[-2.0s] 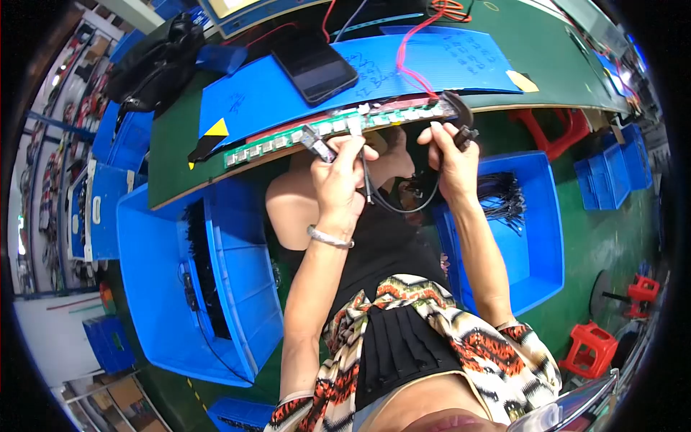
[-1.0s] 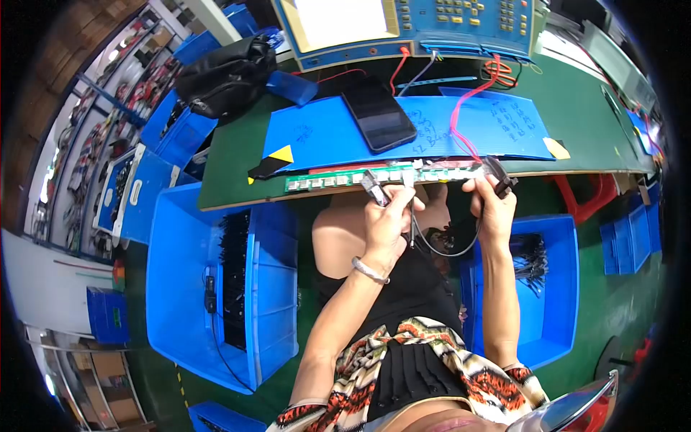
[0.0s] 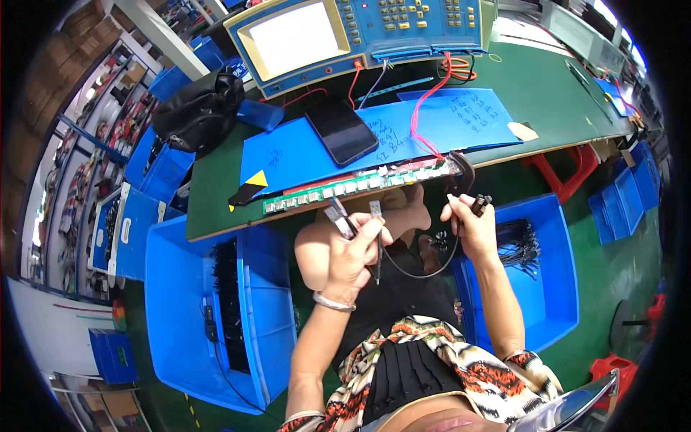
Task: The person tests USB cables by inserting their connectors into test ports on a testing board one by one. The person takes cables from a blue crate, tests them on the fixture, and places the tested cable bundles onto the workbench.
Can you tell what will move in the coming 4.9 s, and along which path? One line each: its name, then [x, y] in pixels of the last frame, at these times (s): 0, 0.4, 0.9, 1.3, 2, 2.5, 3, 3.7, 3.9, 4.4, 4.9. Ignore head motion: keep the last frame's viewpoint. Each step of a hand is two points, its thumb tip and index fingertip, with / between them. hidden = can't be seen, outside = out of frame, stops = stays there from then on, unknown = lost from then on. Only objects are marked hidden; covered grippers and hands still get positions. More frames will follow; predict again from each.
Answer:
small bundle of black USB cables: [475, 210] [487, 254] [508, 246] [509, 247] [498, 248] [472, 232] [450, 223] [425, 267] [451, 272] [488, 237] [476, 220]
single black USB cable: [419, 276] [425, 278] hidden outside outside hidden hidden hidden hidden hidden hidden
left hand: [375, 222]/[378, 224] [359, 250]/[369, 239] unknown
right hand: [453, 198]/[451, 212] [496, 212]/[491, 227] [506, 212]/[504, 233] [498, 225]/[503, 241] [485, 233]/[488, 249] [449, 224]/[444, 217] [419, 222]/[423, 221] [406, 279]/[424, 281] [447, 278]/[447, 283] [513, 205]/[510, 203] [499, 184]/[489, 192]

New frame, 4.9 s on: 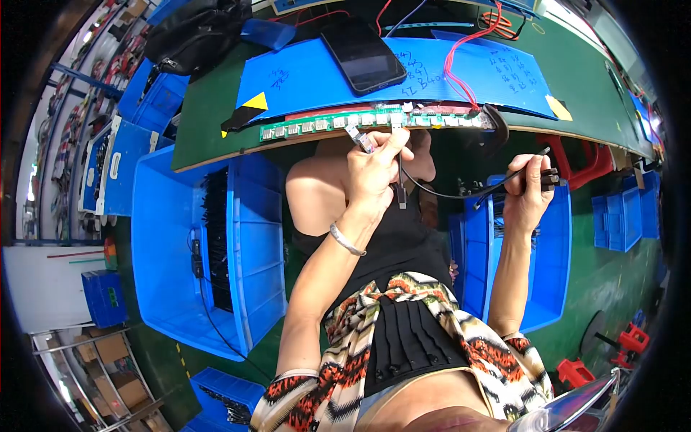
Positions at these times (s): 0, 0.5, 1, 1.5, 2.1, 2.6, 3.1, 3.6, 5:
small bundle of black USB cables: [505, 188] [508, 174] [494, 156] [497, 155] [503, 149] [502, 146] [490, 217] [474, 179] [504, 172]
right hand: [537, 156]/[525, 162] [490, 154]/[491, 170] [473, 140]/[475, 159] [480, 139]/[469, 152] [484, 133]/[470, 145] [481, 131]/[471, 142] [507, 179]/[509, 193] [439, 180]/[442, 178] [486, 151]/[479, 164]

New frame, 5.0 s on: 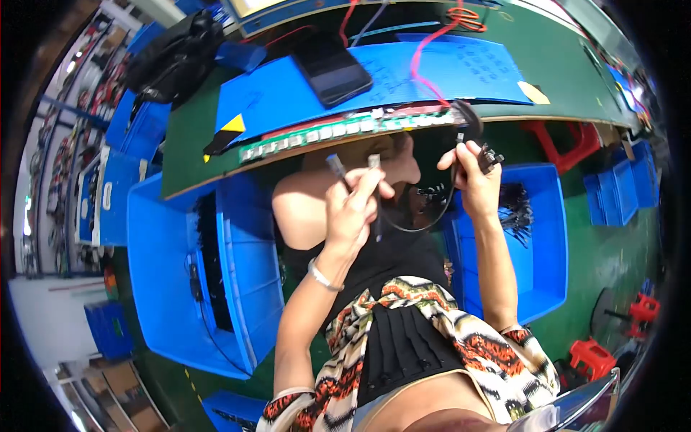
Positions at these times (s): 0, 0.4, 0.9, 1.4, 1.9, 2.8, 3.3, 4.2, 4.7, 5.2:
small bundle of black USB cables: [480, 164] [472, 157] [475, 144] [477, 137] [475, 141] [472, 225] [478, 219] [474, 161] [477, 147] [475, 136]
left hand: [373, 175]/[380, 177] [371, 145]/[378, 149] [369, 140]/[377, 142] [368, 139]/[377, 140] [372, 146]/[377, 151] [389, 178]/[404, 164] [385, 208]/[401, 205] [377, 148]/[385, 152] [376, 142]/[385, 147] [375, 141]/[384, 148]
right hand: [460, 146]/[455, 160] [449, 143]/[445, 158] [451, 134]/[449, 147] [452, 127]/[452, 133] [454, 132]/[456, 143] [463, 202]/[456, 224] [510, 184]/[493, 183] [450, 146]/[454, 162] [452, 134]/[454, 147] [448, 125]/[447, 130]

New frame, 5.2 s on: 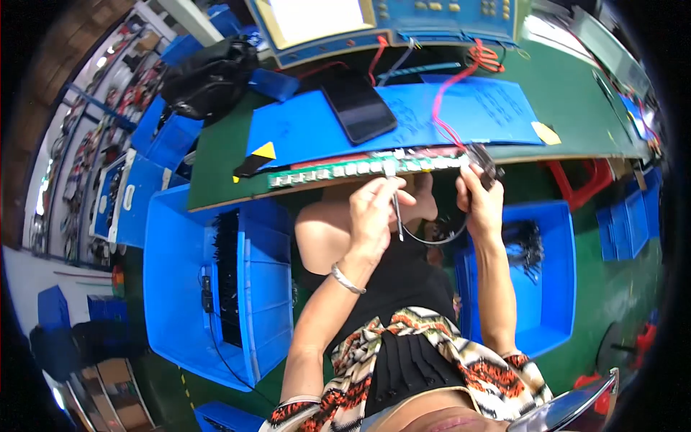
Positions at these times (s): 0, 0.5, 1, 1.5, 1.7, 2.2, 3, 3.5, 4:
small bundle of black USB cables: [486, 179] [485, 196] [614, 142] [547, 115] [549, 114] [535, 122] [456, 200] hidden hidden
left hand: [396, 180]/[403, 187] [402, 197]/[411, 202] [381, 247]/[389, 246] [380, 278]/[385, 275] [364, 281]/[370, 278] [322, 290]/[330, 282] [219, 291]/[224, 285] [234, 264]/[234, 257] [256, 217]/[256, 204]
right hand: [463, 168]/[462, 172] [465, 185]/[467, 201] [596, 125]/[602, 131] [511, 103]/[516, 88] [516, 106]/[517, 84] [517, 116]/[520, 101] [284, 190]/[278, 179] [285, 185]/[279, 177] [287, 184]/[288, 177]

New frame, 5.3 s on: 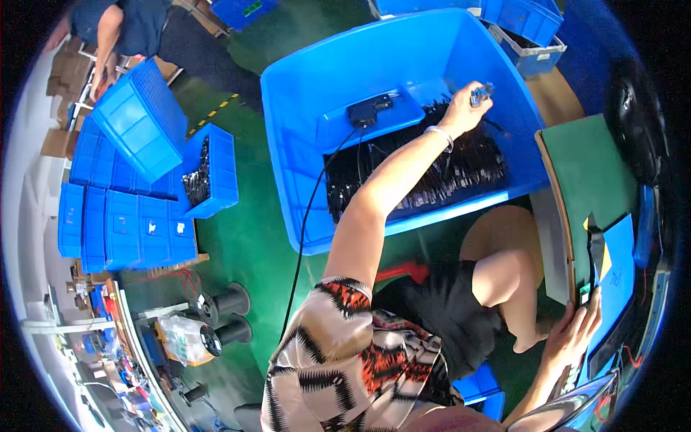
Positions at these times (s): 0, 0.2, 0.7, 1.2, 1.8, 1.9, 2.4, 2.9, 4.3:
thick bundle of black USB cables with blue plugs: [478, 111] [465, 93] [427, 49] [472, 194] [631, 204] [635, 189] [627, 157] [641, 112] outside
left hand: [491, 105]/[484, 96] [474, 75]/[466, 69] [437, 28]/[421, 16] [489, 253]/[518, 208] [601, 211]/[614, 144] [620, 225]/[636, 154] [643, 187]/[637, 162] [601, 196]/[607, 175] outside
right hand: [577, 304]/[585, 305] [578, 305]/[586, 303] [558, 303]/[594, 306] [529, 236]/[544, 188] [655, 203]/[655, 200] [652, 185]/[652, 181] [640, 153]/[642, 146] [633, 169]/[639, 163] outside

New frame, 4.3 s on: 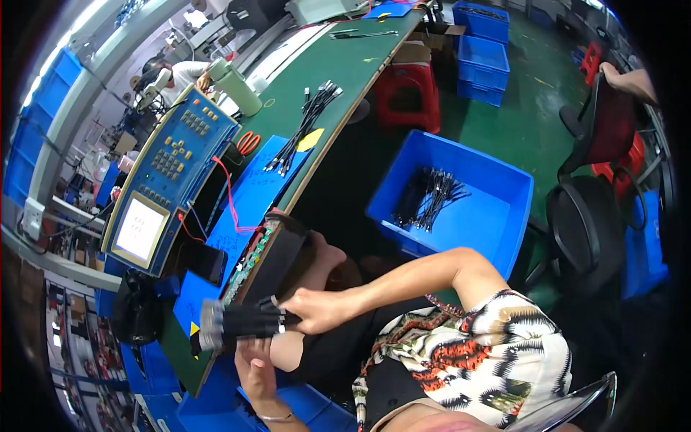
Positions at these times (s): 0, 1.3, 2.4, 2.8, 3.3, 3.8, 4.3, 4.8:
thick bundle of black USB cables with blue plugs: [257, 321] [279, 331] [264, 313] [269, 315] [256, 338] [262, 325] [267, 316] [265, 315]
left hand: [259, 366]/[237, 319] [290, 315]/[285, 306] [274, 300]/[267, 291] [282, 302]/[275, 295] [254, 323]/[253, 324] [256, 310]/[257, 309] [255, 297]/[258, 295] [255, 297]/[260, 296]
right hand: [291, 328]/[288, 323] [282, 315]/[274, 309] [266, 305]/[261, 301] [265, 304]/[262, 299] [259, 255]/[260, 255] [277, 313]/[284, 316] [273, 308]/[279, 313] [272, 307]/[278, 312]

